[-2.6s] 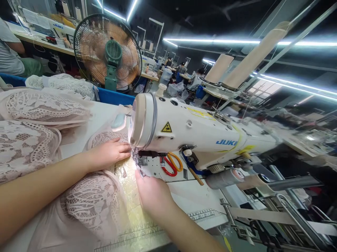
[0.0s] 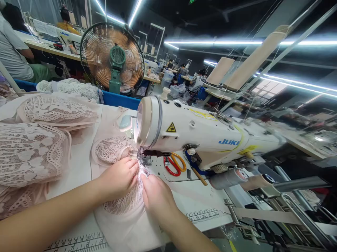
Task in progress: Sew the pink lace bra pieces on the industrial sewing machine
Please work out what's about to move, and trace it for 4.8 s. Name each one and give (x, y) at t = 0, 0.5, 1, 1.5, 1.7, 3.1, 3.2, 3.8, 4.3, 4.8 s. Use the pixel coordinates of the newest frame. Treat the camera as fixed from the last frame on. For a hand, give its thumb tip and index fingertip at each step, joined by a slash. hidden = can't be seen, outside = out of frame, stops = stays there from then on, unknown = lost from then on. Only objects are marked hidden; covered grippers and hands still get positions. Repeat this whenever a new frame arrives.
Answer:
pink lace bra piece: (118, 190) (119, 189) (118, 187) (123, 189) (124, 186) (125, 176) (127, 176) (126, 165) (126, 159) (124, 147)
left hand: (137, 174)/(139, 171) (137, 173)/(136, 173) (136, 169)/(134, 171) (126, 186)/(131, 178) (113, 207)/(128, 174) (121, 160)/(124, 150) (122, 156)/(125, 148) (132, 219)/(143, 204) (132, 209)/(144, 209) (133, 192)/(143, 193)
right hand: (146, 188)/(140, 175) (146, 185)/(140, 175) (148, 184)/(140, 176) (151, 204)/(141, 194) (152, 203)/(141, 190) (151, 197)/(141, 176) (153, 198)/(141, 176) (162, 218)/(152, 214) (163, 212)/(153, 210) (157, 200)/(149, 195)

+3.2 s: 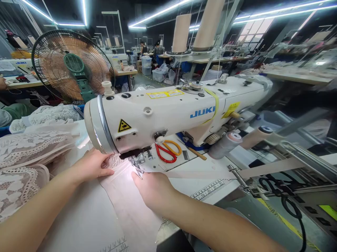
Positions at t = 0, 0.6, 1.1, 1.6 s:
pink lace bra piece: (121, 185) (116, 175) (113, 170) (107, 159)
left hand: (111, 168)/(114, 157) (136, 225)/(144, 206) (131, 216)/(144, 212) (127, 201)/(139, 196)
right hand: (152, 196)/(137, 179) (165, 214)/(154, 213) (164, 208)/(154, 209) (156, 198)/(147, 196)

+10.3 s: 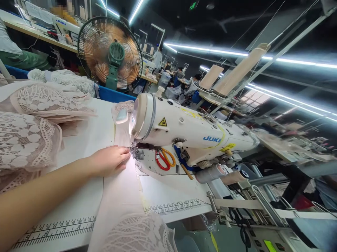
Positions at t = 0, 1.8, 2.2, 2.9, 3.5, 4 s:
pink lace bra piece: (126, 213) (116, 190) (114, 185) (103, 181) (104, 180) (102, 174)
left hand: (123, 165)/(129, 158) (130, 171)/(130, 169) (129, 169)/(129, 164) (114, 170)/(129, 165) (126, 192)/(138, 189) (124, 170)/(135, 175)

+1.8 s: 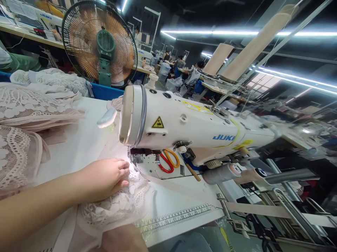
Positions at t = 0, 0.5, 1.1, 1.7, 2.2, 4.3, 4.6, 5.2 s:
pink lace bra piece: (111, 204) (107, 199) (91, 198) (94, 194) (93, 187) (96, 194) (100, 196) (100, 196)
left hand: (125, 180)/(127, 177) (125, 178)/(125, 171) (108, 179)/(125, 172) (122, 208)/(136, 201) (118, 180)/(132, 184) unknown

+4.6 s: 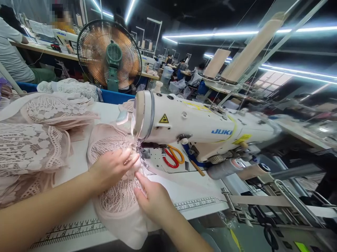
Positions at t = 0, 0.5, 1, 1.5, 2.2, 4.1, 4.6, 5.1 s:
pink lace bra piece: (116, 183) (116, 184) (117, 184) (120, 182) (118, 177) (126, 171) (126, 156) (126, 154)
left hand: (122, 163)/(135, 157) (123, 165)/(137, 162) (135, 175)/(135, 167) (138, 168)/(136, 162) (134, 160)/(135, 156) unknown
right hand: (136, 189)/(134, 174) (137, 189)/(140, 170) (136, 190)/(141, 169) (139, 182)/(140, 168) (139, 177)/(141, 161) (153, 189)/(140, 163) (157, 190)/(144, 176) (164, 201)/(154, 199)

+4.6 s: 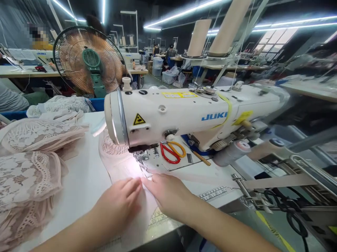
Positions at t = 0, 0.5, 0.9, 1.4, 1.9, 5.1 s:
pink lace bra piece: (120, 167) (120, 163) (117, 155) (115, 150) (112, 144) hidden
left hand: (133, 193)/(140, 181) (135, 211)/(143, 198) (128, 192)/(135, 192) (130, 185)/(134, 188) (128, 170)/(134, 171) unknown
right hand: (159, 195)/(144, 182) (168, 205)/(157, 205) (162, 197)/(152, 195) (156, 191)/(138, 174) (150, 187)/(137, 164) unknown

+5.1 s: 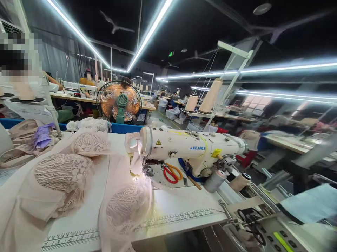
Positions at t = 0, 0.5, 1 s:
pink lace bra piece: (125, 203) (125, 203) (124, 221)

